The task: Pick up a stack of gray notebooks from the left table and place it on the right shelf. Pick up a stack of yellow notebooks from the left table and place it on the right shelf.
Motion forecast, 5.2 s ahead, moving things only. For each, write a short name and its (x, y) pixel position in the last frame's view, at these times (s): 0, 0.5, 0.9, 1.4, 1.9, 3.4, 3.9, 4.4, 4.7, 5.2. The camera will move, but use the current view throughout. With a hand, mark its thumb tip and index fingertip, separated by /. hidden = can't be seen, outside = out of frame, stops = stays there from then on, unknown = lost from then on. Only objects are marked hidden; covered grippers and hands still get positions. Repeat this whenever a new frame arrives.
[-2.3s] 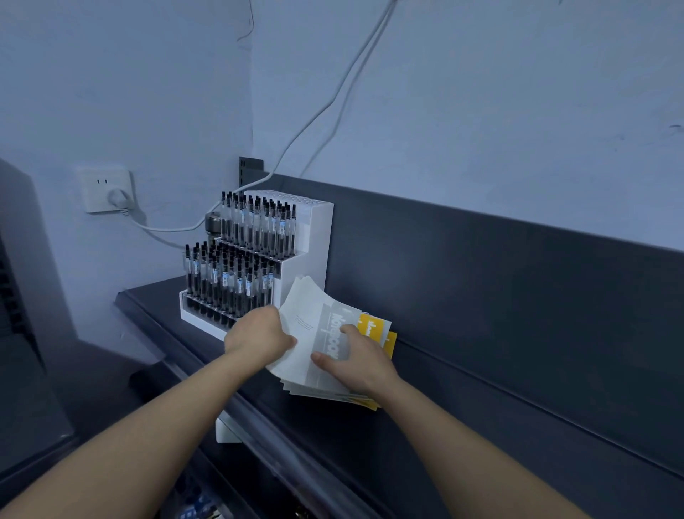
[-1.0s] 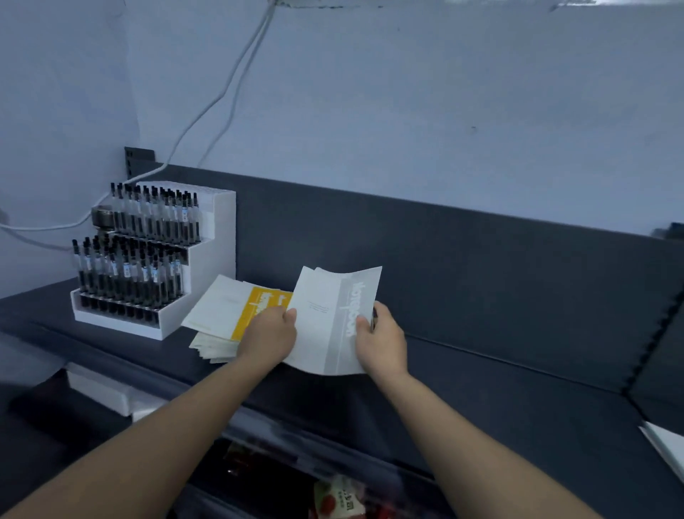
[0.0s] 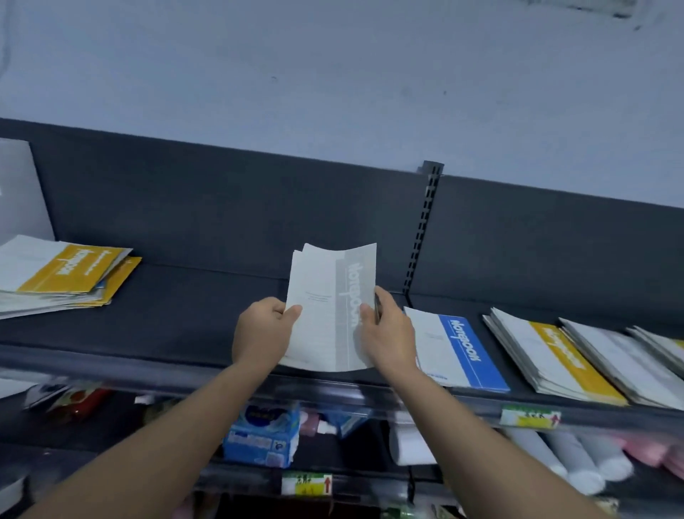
stack of gray notebooks: (330, 308) (475, 339) (605, 362) (665, 360) (648, 364) hidden hidden hidden hidden hidden
left hand: (294, 305)/(280, 327) (432, 330)/(422, 354) (568, 356)/(551, 364) (635, 360)/(623, 368) (624, 365)/(614, 365) (306, 422)/(281, 378) (91, 419)/(67, 372) (25, 329)/(15, 303) (13, 295)/outside (7, 264)/outside
right hand: (369, 303)/(367, 288) (520, 340)/(512, 328) (658, 364)/(648, 356) outside (669, 363)/(669, 374) (383, 379)/(369, 324) (215, 357)/(208, 305) (137, 305)/(138, 272) (114, 290)/(116, 263) (64, 273)/(91, 274)

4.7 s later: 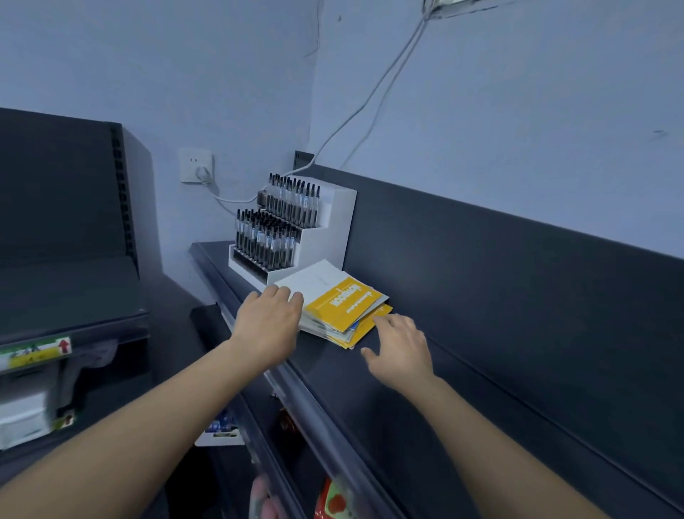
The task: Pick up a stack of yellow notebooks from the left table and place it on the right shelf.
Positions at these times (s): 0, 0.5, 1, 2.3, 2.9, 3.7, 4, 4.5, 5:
stack of yellow notebooks: (332, 295) (330, 291) (323, 288) (313, 281) (330, 301) (476, 509) outside hidden hidden
left hand: (297, 318)/(295, 301) (308, 283)/(296, 270) (310, 285)/(300, 277) (296, 271)/(287, 269) (307, 295)/(311, 271) (407, 500)/(422, 404) outside unknown
right hand: (361, 344)/(373, 315) (335, 304)/(352, 311) (313, 292)/(339, 281) (324, 295)/(342, 300) (375, 318)/(384, 290) outside unknown

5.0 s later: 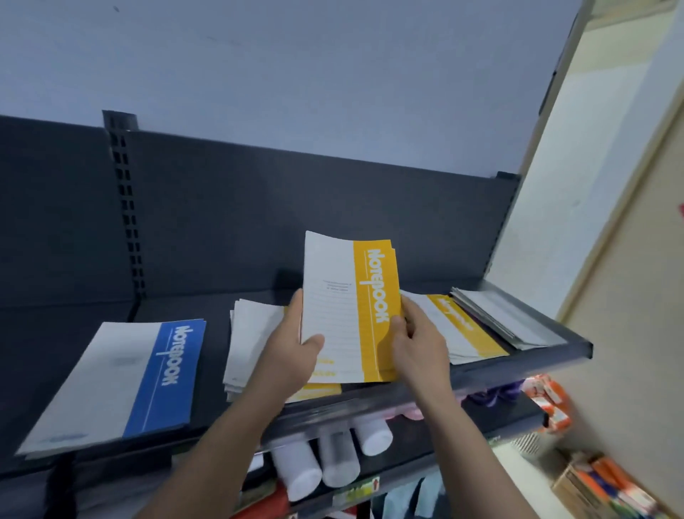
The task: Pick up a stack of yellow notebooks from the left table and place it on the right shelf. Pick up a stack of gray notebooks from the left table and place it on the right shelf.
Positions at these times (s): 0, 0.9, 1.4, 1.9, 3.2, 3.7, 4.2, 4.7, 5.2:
stack of yellow notebooks: (349, 310) (440, 319) (437, 321) (450, 322) stops
left hand: (315, 334)/(319, 285) (435, 324)/(419, 314) (432, 315)/(412, 313) (280, 331)/(252, 293) unknown
right hand: (398, 312)/(392, 292) (483, 313)/(477, 323) (464, 307)/(462, 301) (354, 298)/(352, 266) unknown

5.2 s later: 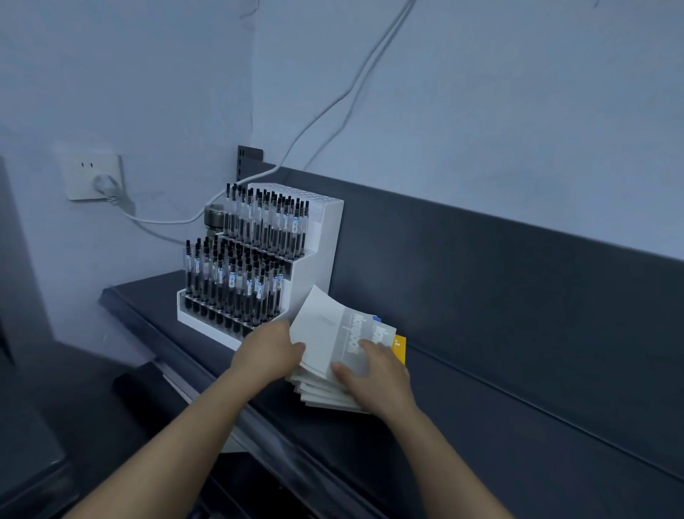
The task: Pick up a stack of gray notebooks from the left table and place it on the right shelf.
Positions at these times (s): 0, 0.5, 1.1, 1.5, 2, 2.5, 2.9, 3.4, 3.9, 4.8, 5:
stack of gray notebooks: (337, 337) (329, 339) (337, 319) (393, 350) (510, 443) outside hidden hidden hidden hidden hidden
left hand: (299, 340)/(300, 326) (287, 332)/(283, 330) (288, 340)/(292, 334) (339, 379)/(347, 362) (447, 474)/(446, 436) outside outside unknown
right hand: (332, 361)/(354, 345) (320, 371)/(350, 332) (364, 348)/(373, 350) (430, 380)/(438, 361) (581, 501)/(569, 474) outside unknown

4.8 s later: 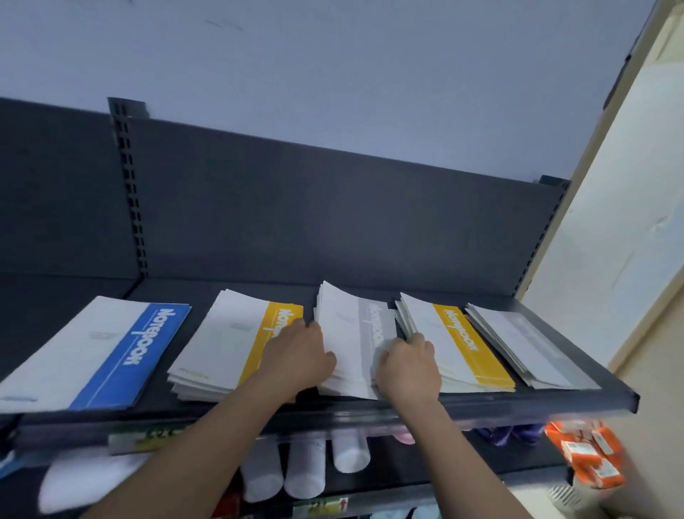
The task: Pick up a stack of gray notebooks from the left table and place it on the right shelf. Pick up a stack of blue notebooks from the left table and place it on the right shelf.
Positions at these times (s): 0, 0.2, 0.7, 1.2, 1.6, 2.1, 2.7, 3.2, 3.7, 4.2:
left hand: (331, 348)/(317, 337) (305, 326)/(295, 318) (25, 395)/(6, 338) outside unknown
right hand: (392, 350)/(395, 348) (367, 332)/(375, 318) (181, 322)/(198, 274) outside outside outside outside outside outside outside

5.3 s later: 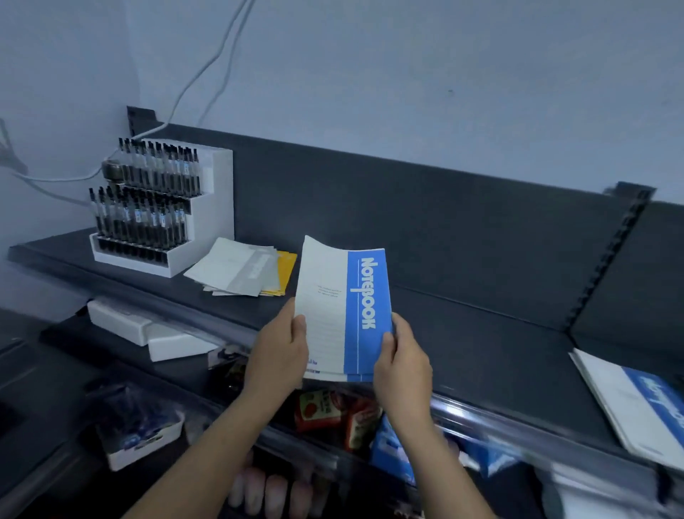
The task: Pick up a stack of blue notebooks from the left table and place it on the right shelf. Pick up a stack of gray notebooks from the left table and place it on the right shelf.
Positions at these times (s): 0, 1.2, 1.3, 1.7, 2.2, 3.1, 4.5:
stack of blue notebooks: (342, 310) outside outside (683, 414) (683, 414) (661, 397) hidden
left hand: (299, 311)/(315, 307) (658, 415)/(660, 426) (652, 408)/(644, 407) (624, 394)/(606, 389) (602, 383)/(574, 376) (292, 344)/(290, 315) (222, 263)/(208, 260)
right hand: (390, 333)/(382, 313) outside outside outside outside/(680, 399) (375, 344)/(377, 307) (249, 271)/(265, 273)

